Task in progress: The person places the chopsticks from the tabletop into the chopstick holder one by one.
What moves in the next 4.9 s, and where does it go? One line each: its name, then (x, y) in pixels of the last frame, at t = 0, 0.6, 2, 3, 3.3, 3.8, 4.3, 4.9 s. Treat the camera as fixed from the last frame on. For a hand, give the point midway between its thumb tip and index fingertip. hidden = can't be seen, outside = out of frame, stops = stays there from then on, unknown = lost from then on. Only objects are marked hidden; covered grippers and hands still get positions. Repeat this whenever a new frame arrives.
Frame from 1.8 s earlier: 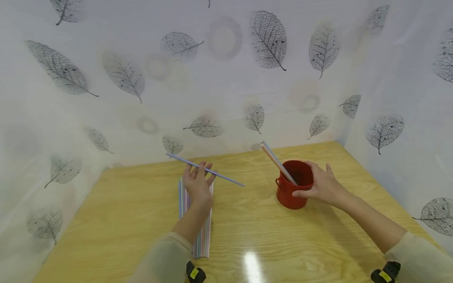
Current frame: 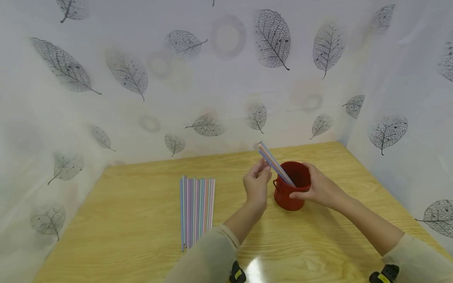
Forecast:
left hand: (266, 163) (266, 168) (232, 193) (186, 199) (181, 202) stops

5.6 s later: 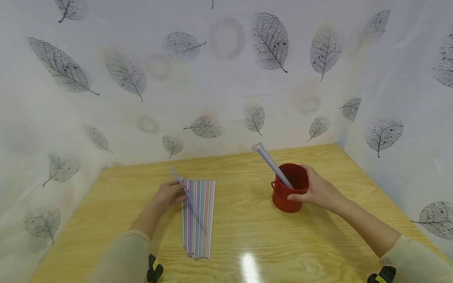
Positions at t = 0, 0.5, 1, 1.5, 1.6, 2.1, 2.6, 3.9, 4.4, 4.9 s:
blue straw-like chopstick: (189, 200) (204, 182) (214, 169) (230, 161) (233, 159) (250, 157) (262, 163) (273, 170) stops
left hand: (183, 184) (193, 171) (200, 160) (216, 153) (221, 151) (242, 149) (259, 157) (258, 165) (259, 188) (241, 196)

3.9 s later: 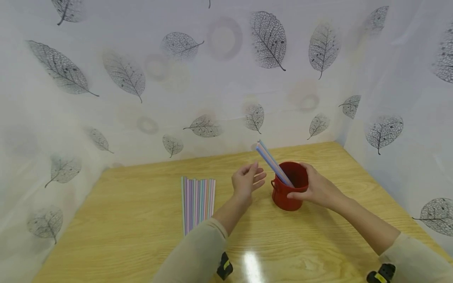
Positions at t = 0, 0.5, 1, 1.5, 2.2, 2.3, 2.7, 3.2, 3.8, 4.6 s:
green straw-like chopstick: (183, 213) (183, 213) (183, 213) (183, 213) (183, 213) (183, 213) (180, 213) (182, 212) (174, 209) (190, 203)
left hand: (258, 164) (259, 187) (240, 195) (216, 193) (188, 191) (185, 192) (183, 196) (181, 196) (181, 197) (193, 187)

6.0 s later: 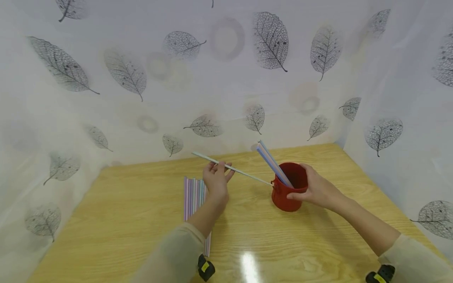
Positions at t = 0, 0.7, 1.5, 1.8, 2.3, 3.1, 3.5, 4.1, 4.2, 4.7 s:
green straw-like chopstick: (232, 168) (248, 162) (271, 170) stops
left hand: (219, 161) (240, 156) (262, 164) (263, 166) (259, 176) (222, 187) (205, 185) (182, 195) (184, 195) (186, 196)

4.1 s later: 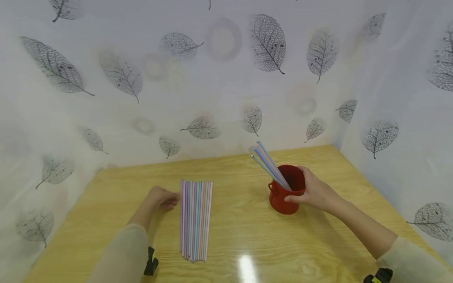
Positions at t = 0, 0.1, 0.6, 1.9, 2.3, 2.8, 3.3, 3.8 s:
purple straw-like chopstick: (181, 216) (181, 216) (182, 216) (185, 202) (197, 187) (214, 176) (227, 166) (243, 166)
left hand: (179, 197) (180, 198) (183, 199) (182, 184) (188, 173) (202, 165) (215, 159) (233, 159)

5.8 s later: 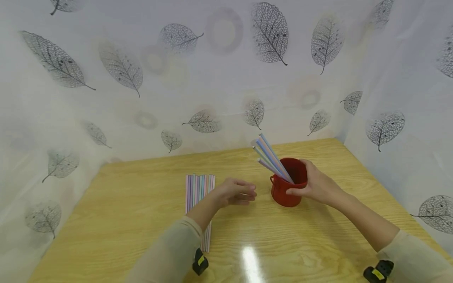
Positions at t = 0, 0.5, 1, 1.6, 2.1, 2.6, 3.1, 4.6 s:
pink straw-like chopstick: (187, 207) (187, 207) (187, 207) (187, 207) (186, 211) (186, 212) (187, 205) (224, 169)
left hand: (255, 188) (229, 187) (201, 186) (182, 191) (187, 196) (188, 197) (187, 189) (208, 165)

